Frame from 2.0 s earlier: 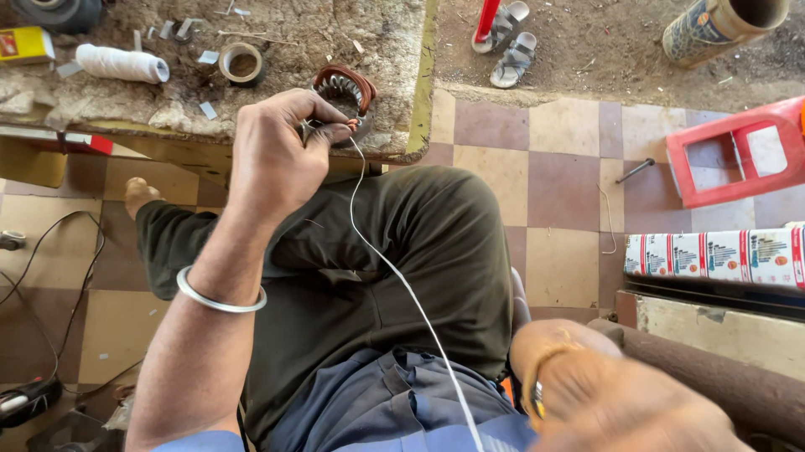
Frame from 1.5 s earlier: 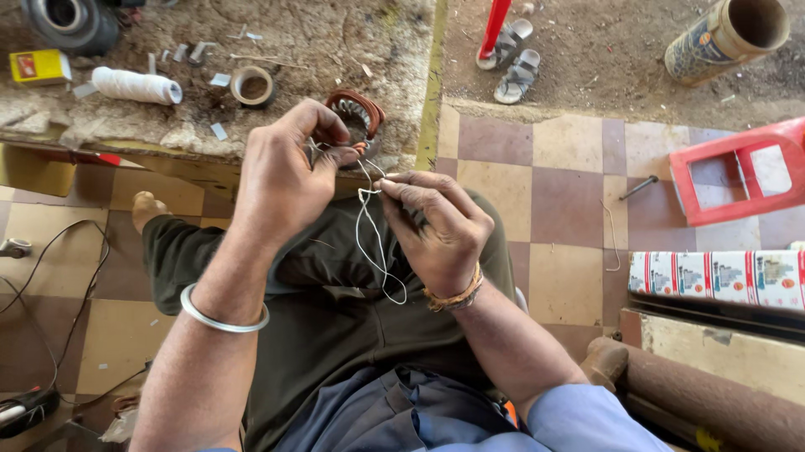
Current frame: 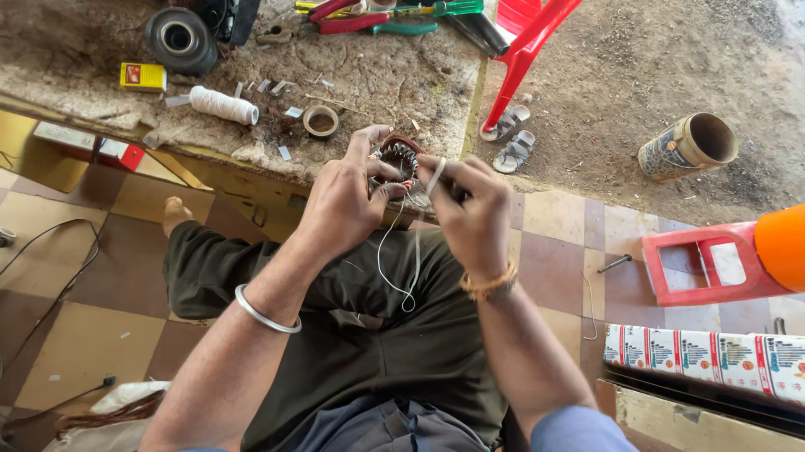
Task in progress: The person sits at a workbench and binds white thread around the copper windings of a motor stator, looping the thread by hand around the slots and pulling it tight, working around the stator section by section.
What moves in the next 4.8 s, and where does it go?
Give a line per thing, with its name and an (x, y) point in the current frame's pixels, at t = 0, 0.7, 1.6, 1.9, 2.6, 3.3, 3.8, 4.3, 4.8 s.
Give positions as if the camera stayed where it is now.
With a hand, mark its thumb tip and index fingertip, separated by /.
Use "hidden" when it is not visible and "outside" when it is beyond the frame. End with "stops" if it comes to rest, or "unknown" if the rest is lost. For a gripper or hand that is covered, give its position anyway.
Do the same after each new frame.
length of white thread: (392, 257) (395, 250) (407, 232) (462, 309) (506, 341) (439, 328) (412, 332) (425, 320) (426, 313)
left hand: (390, 187)/(385, 125) (384, 190)/(381, 133) (391, 188)/(395, 160) (403, 192)/(408, 176) (395, 190)/(403, 177) (398, 190)/(415, 176) (402, 189)/(411, 185) stops
right hand: (426, 176)/(426, 159) (410, 157)/(407, 148) (529, 127)/(529, 133) outside outside (450, 409)/(448, 396) (402, 224)/(408, 222) (453, 214)/(443, 234) (441, 220)/(426, 223)

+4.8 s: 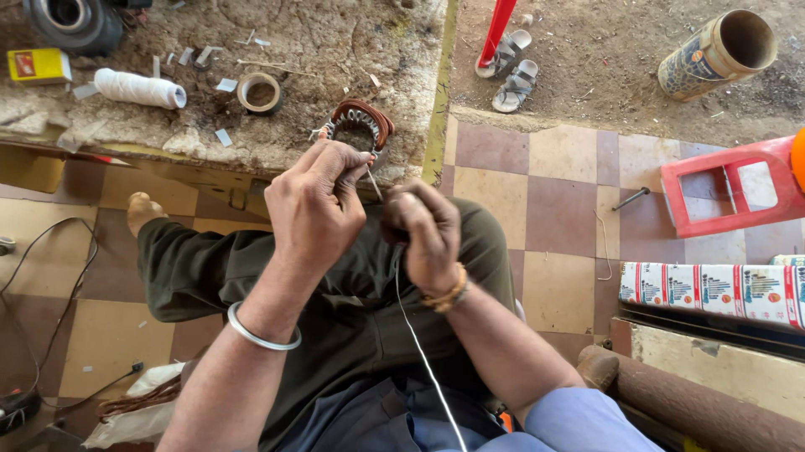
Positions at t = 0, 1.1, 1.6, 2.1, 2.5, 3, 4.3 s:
length of white thread: (401, 301) (416, 308) (391, 326) (423, 321) (375, 308) (416, 317) (378, 252)
left hand: (360, 162)/(362, 159) (368, 166)/(362, 164) (364, 163)/(361, 160) (364, 161)/(359, 158) (366, 166)/(362, 161) (368, 167)/(362, 164) (362, 158)/(327, 108)
right hand: (409, 195)/(393, 199) (448, 209)/(437, 185) (373, 211)/(367, 226) (413, 203)/(412, 219) (767, 439)/outside (520, 365)/(529, 357) (393, 179)/(402, 178)

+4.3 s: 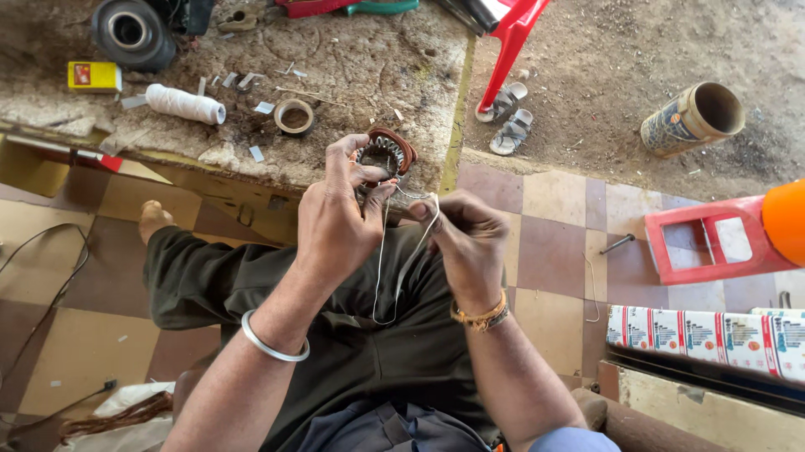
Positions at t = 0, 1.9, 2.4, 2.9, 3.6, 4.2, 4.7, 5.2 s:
length of white thread: (395, 270) hidden (573, 363) (405, 238) (425, 228) (439, 218) (404, 206) (419, 189)
left hand: (387, 183)/(361, 136) (397, 190)/(395, 177) (394, 188)/(401, 173) (391, 188)/(396, 174) (386, 190)/(390, 172) (386, 190)/(389, 178) (389, 189)/(390, 182) (390, 189)/(391, 185)

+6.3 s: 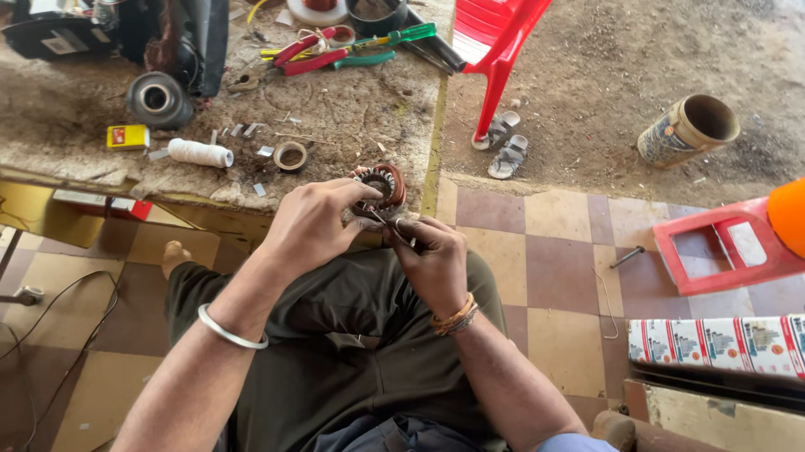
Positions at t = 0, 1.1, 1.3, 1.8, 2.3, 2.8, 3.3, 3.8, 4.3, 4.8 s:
motor stator with copper windings: (379, 190) (375, 189) (374, 189) (376, 192) (377, 191) (376, 188) (380, 186) (372, 187) (370, 186) (355, 187)
length of white thread: (384, 221) (372, 288) (394, 297) (504, 302) (404, 253) (398, 237) (379, 222) (381, 219) (382, 246) (387, 251)
left hand: (358, 219)/(374, 196) (369, 212)/(372, 200) (369, 213)/(370, 202) (371, 214)/(371, 205) (370, 211)/(378, 191) (365, 209)/(370, 186) (362, 208)/(367, 166) (367, 204)/(347, 162) (366, 202)/(341, 163) (362, 202)/(341, 162)
right hand: (389, 232)/(393, 220) (432, 434)/(416, 397) (543, 423)/(562, 421) (720, 398)/(680, 380) (428, 271)/(435, 270) (411, 232)/(412, 224) (389, 220)/(385, 209) (391, 224)/(393, 207) (391, 223)/(357, 209) (369, 175)/(366, 171)

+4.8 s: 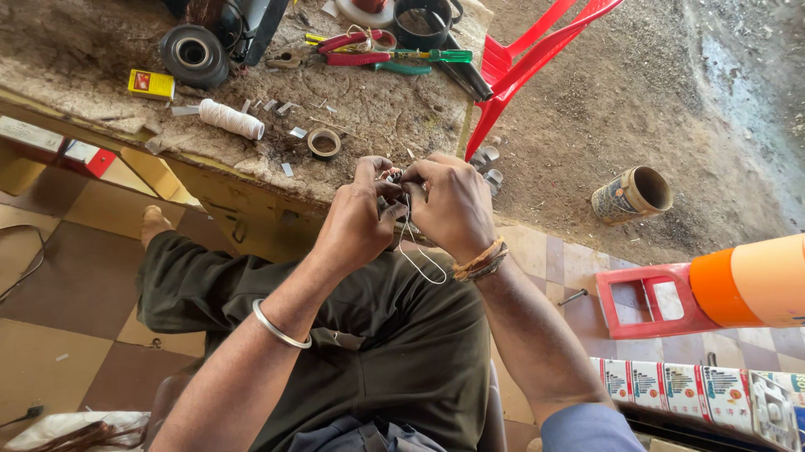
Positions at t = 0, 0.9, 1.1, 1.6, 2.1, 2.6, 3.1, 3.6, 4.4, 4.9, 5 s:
motor stator with copper windings: (395, 188) (412, 192) stops
length of white thread: (415, 255) (448, 324) (449, 325) (423, 249) (432, 236) (440, 248) (431, 279) (425, 268) (418, 231) (418, 255) (416, 257)
left hand: (398, 204)/(387, 162) (404, 211)/(412, 197) (406, 213)/(410, 201) (404, 214)/(418, 202) (407, 216)/(416, 205) (414, 216)/(416, 204) (408, 217)/(413, 205) (406, 216)/(412, 205) (406, 212)/(411, 174) (408, 210)/(401, 167) (407, 210)/(399, 168)
right hand: (412, 180)/(410, 175) (508, 409)/(503, 409) (516, 430)/(521, 434) (417, 262)/(431, 258) (457, 250)/(454, 270) (448, 290)/(453, 275) (459, 268)/(468, 251) (435, 250)/(439, 242) (421, 233)/(420, 219) (427, 224)/(430, 214) (426, 225)/(430, 215)

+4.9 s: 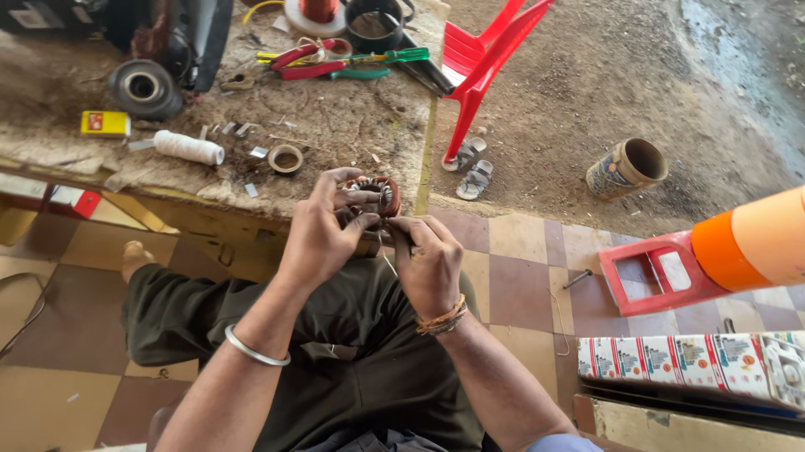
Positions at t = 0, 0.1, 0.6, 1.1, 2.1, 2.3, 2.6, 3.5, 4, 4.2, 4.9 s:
length of white thread: (387, 259) (387, 261) (396, 269) (362, 262) (452, 310) (423, 282) (397, 237) (388, 228) (394, 232) (385, 237) (389, 237)
left hand: (373, 215)/(360, 173) (372, 215)/(358, 174) (374, 214)/(359, 178) (375, 211)/(362, 176) (378, 220)/(379, 195) (376, 220)/(379, 197) (378, 221)/(379, 198) (375, 219)/(375, 197) (361, 225)/(369, 213) (357, 219)/(374, 204) (269, 240)/(272, 235)
right hand: (394, 227)/(394, 216) (393, 228)/(395, 217) (407, 282)/(383, 272) (380, 196)/(371, 189) (537, 397)/(541, 397) (472, 334)/(476, 329) (402, 256)/(409, 242) (395, 238)/(389, 248) (420, 239)/(402, 250) (396, 256)/(383, 256) (400, 257)/(389, 260)

